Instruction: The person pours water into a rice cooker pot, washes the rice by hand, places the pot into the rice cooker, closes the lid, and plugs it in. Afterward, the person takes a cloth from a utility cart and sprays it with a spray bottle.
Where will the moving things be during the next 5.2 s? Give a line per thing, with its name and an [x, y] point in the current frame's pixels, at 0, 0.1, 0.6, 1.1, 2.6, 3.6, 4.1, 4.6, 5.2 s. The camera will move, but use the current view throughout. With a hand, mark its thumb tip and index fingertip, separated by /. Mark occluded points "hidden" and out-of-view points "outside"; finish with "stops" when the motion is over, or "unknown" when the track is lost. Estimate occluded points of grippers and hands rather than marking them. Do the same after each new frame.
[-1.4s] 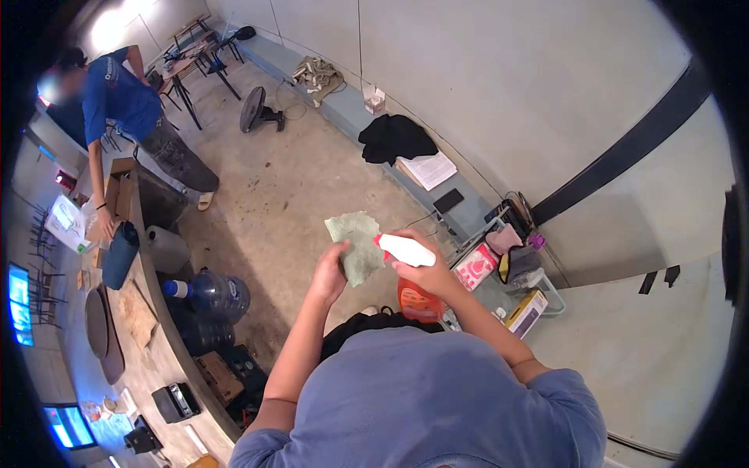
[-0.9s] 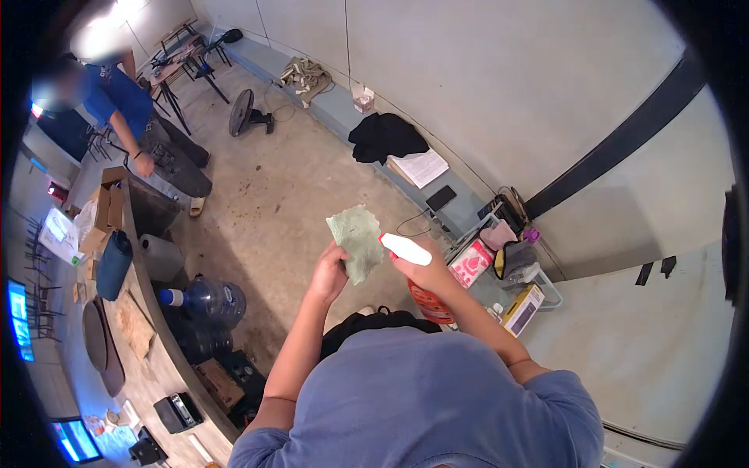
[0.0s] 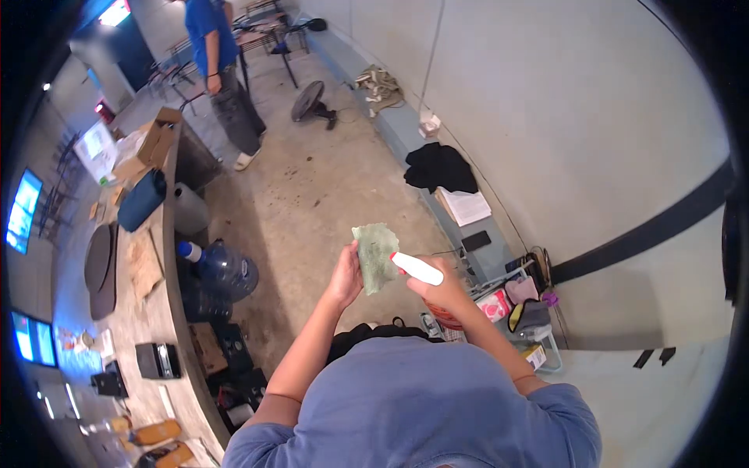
light green cloth: [376, 255] [365, 261] [394, 320] [448, 312] [458, 313] [206, 271] [182, 276] [185, 325] [182, 330]
orange spray bottle with white trigger head: [433, 295] [429, 304] [465, 343] [504, 352] [540, 354] hidden hidden hidden hidden
left hand: [353, 241]/[375, 237] [341, 249]/[363, 243] [366, 315]/[388, 302] [426, 302]/[447, 295] [444, 296]/[460, 296] [189, 270]/[201, 261] [169, 285]/[176, 275] [176, 338]/[178, 327] unknown
right hand: [411, 280]/[409, 274] [404, 289]/[401, 284] [441, 334]/[435, 328] [491, 345]/[489, 336] [551, 345]/[552, 351] [343, 236]/[347, 239] [300, 205]/[304, 207] [256, 249]/[258, 250] [238, 224]/[239, 229]

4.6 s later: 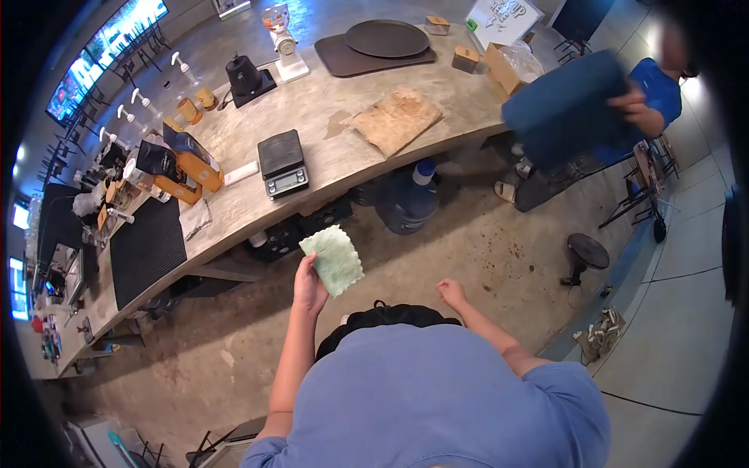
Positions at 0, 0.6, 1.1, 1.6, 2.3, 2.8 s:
light green cloth: [335, 260] [327, 262] [321, 264] [325, 262] [314, 268] [315, 266]
right hand: [438, 286]/[437, 288] [466, 267]/[459, 265] [459, 282]/[454, 281] [522, 251]/[511, 248] [436, 241]/[434, 245] [456, 296]/[456, 302]

